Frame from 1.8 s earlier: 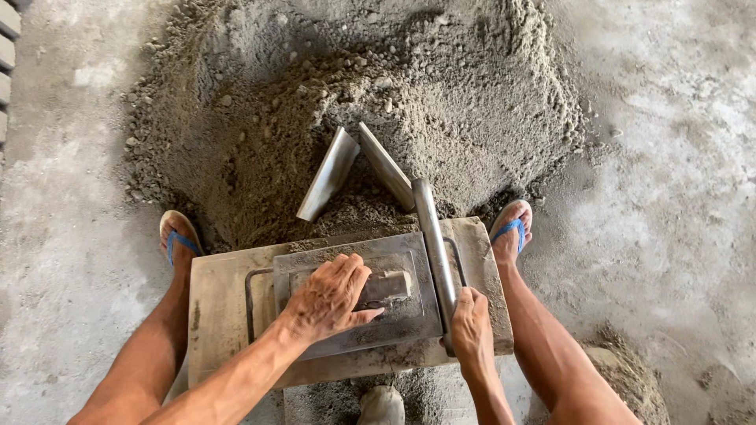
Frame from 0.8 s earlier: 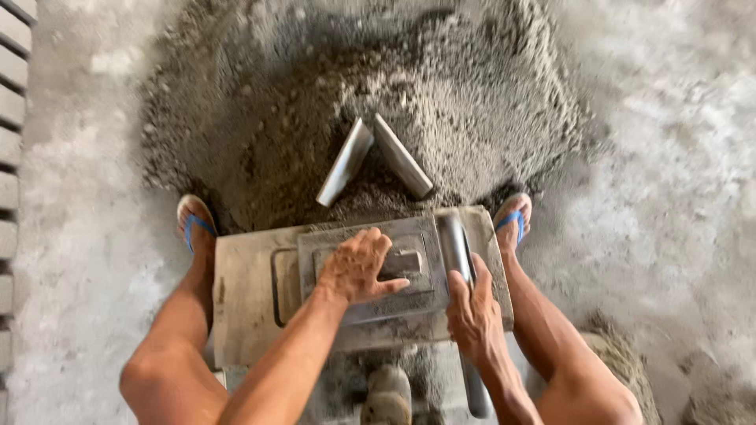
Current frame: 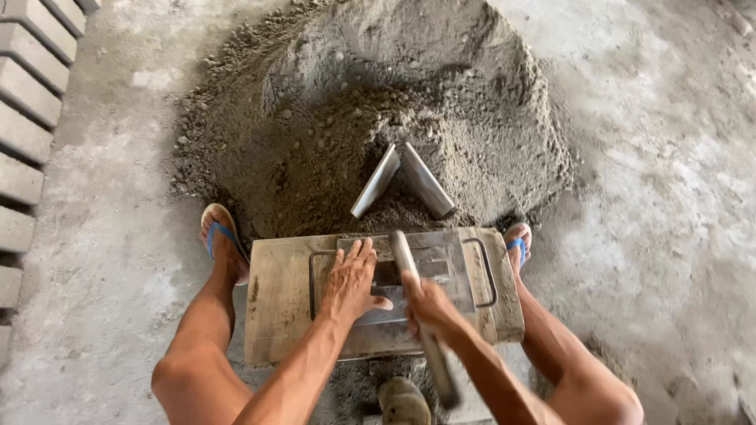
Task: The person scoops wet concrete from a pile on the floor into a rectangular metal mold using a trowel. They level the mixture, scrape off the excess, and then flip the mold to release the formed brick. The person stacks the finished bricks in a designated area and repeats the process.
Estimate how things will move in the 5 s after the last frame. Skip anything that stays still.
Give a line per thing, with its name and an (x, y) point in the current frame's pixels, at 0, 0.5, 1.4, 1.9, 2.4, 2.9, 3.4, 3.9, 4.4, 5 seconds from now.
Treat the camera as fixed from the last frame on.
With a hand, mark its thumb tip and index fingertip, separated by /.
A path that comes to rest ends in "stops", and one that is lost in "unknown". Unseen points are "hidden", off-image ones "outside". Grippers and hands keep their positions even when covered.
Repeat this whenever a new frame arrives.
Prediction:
steel pipe: (423, 319) (431, 316) (430, 332) (431, 325) (520, 302) (495, 270) stops
rectangular metal mold with handles: (404, 281) (404, 281) (404, 281) (404, 281) (404, 281) (407, 282) (416, 291) (412, 321) (425, 402) (441, 386)
press lid with block handle: (399, 273) (399, 279) (407, 279) (403, 276) (406, 279) (405, 284) (414, 308) (406, 341) outside outside
fresh concrete brick: hidden hidden hidden hidden hidden hidden hidden hidden (420, 405) outside
left hand: (392, 319)/(373, 257) (392, 320)/(374, 262) (396, 323)/(376, 260) (395, 320)/(377, 260) (330, 250)/(314, 252) (323, 254)/(327, 268) (322, 306)/(330, 325) (366, 259)/(350, 274) (336, 400)/(335, 415) (339, 400)/(343, 410)
right hand: (408, 288)/(406, 315) (412, 282)/(413, 305) (413, 289)/(411, 315) (420, 303)/(419, 319) (506, 274)/(513, 284) (491, 262)/(493, 253) (458, 243)/(455, 247) (501, 358)/(491, 355) (510, 382)/(505, 411) (499, 378)/(489, 374)

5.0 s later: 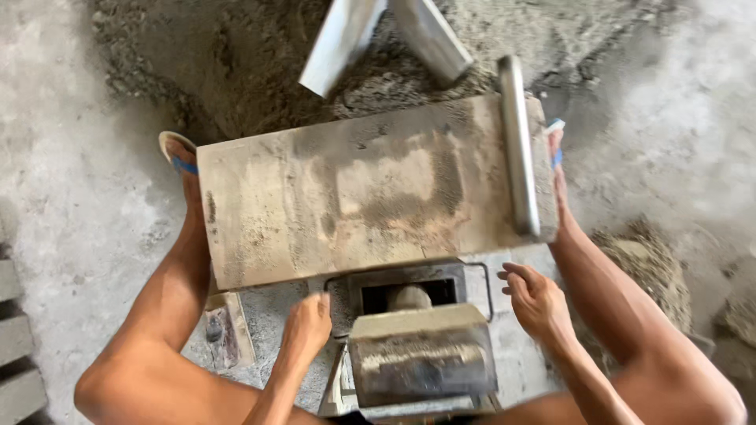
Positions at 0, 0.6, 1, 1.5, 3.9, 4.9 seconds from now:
press lid with block handle: (422, 364) (435, 375) (345, 304) (217, 222) hidden hidden
fresh concrete brick: (418, 320) (418, 320) (418, 320) hidden hidden outside
left hand: (328, 312)/(334, 320) (461, 416)/(444, 368) (359, 341)/(322, 310) (231, 210)/(198, 218) unknown
right hand: (513, 283)/(501, 276) (510, 415)/(496, 382) (386, 336)/(363, 308) (279, 225)/(244, 208) unknown

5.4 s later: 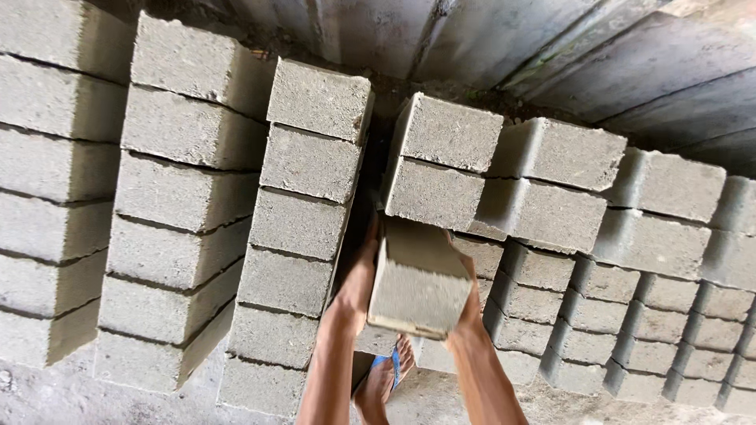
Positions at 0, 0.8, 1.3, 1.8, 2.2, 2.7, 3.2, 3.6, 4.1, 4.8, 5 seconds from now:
black rectangular base plate: (408, 329) (407, 297) (421, 297) outside hidden hidden outside outside outside outside outside
fresh concrete brick: (419, 281) (413, 262) (424, 263) outside hidden hidden hidden hidden hidden hidden hidden
left hand: (377, 239)/(380, 221) (370, 213)/(368, 213) (357, 260)/(359, 246) outside unknown
right hand: (449, 251)/(433, 268) (425, 288)/(427, 284) (439, 296)/(437, 296) unknown

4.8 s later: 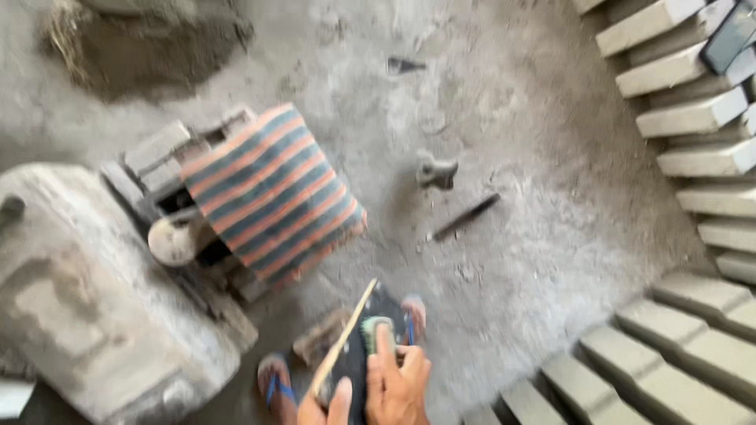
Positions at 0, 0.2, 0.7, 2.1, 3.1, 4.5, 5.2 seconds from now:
black rectangular base plate: (358, 354) (361, 375) (375, 371) (352, 372) outside (62, 298) (44, 335)
green scrub brush: (377, 335) (392, 308) (406, 327) (375, 323) outside hidden hidden
left hand: (352, 382)/(339, 354) (351, 400)/(347, 380) unknown
right hand: (391, 331)/(396, 299) (392, 328)/(398, 300) (398, 349)/(395, 318) (384, 346)/(391, 322) outside (21, 282)/(11, 259) (11, 322)/outside

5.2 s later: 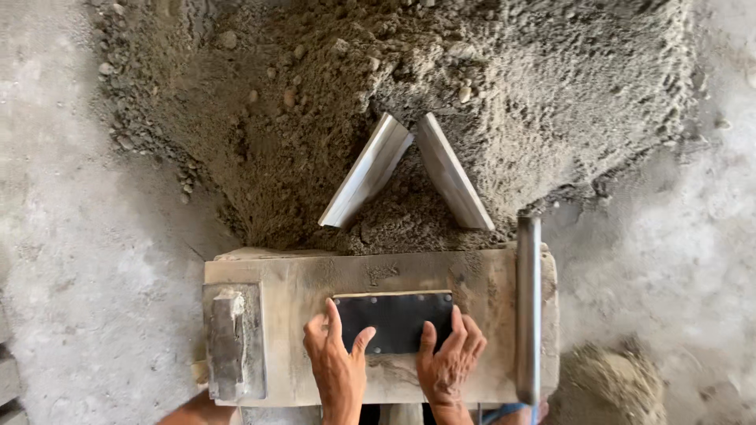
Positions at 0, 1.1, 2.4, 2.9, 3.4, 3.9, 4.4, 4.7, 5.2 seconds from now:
rectangular metal mold with handles: (402, 414) (402, 414) (403, 324) (402, 309) stops
flat metal scoop blade: (366, 171) (366, 171) (366, 171) (367, 162) (335, 57) (332, 165) (350, 161) (338, 161) (344, 240)
flat metal scoop blade: (455, 172) (455, 172) (455, 172) (446, 169) (498, 52) (477, 130) (463, 157) (476, 154) (475, 219)
left hand: (374, 331)/(331, 305) (332, 417)/(323, 412) (273, 315)/(287, 337) (350, 193)/(332, 188) (332, 56)/(329, 58) (326, 174)/(327, 174) (350, 180)/(348, 173) (336, 206)/(337, 192) (328, 307)/(322, 275)
right hand: (426, 325)/(455, 309) outside (520, 314)/(499, 314) (462, 208)/(473, 184) (513, 49)/(512, 55) (491, 141)/(488, 152) (459, 167)/(450, 170) (474, 190)/(458, 189) (500, 293)/(481, 287)

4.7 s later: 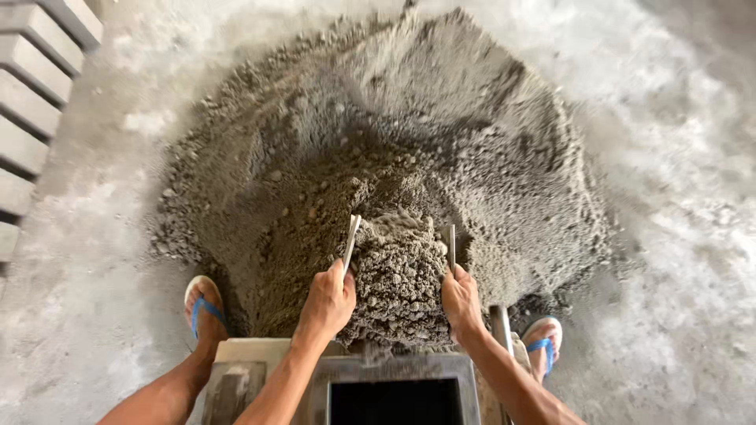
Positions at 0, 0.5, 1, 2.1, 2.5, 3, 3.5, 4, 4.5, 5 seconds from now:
flat metal scoop blade: (348, 260) (351, 316) (377, 334) (329, 284) (297, 325) (330, 376) (353, 384) (400, 397) (337, 395) (369, 370)
flat metal scoop blade: (452, 262) (453, 302) (437, 373) (421, 312) (387, 312) (387, 373) (427, 370) outside (400, 401) outside
left hand: (348, 286)/(348, 278) (341, 354)/(337, 331) (361, 361)/(366, 354) (323, 286)/(318, 277) (293, 336)/(282, 315) (336, 419)/(319, 379) outside/(346, 412) (363, 411)/(405, 404) outside/(328, 403) (353, 421)/(377, 384)
right hand: (451, 283)/(440, 284) (474, 347)/(459, 343) outside/(461, 420) (418, 304)/(425, 311) (384, 316)/(389, 315) (414, 389)/(388, 382) outside/(441, 390) outside (450, 424)/(418, 407) outside

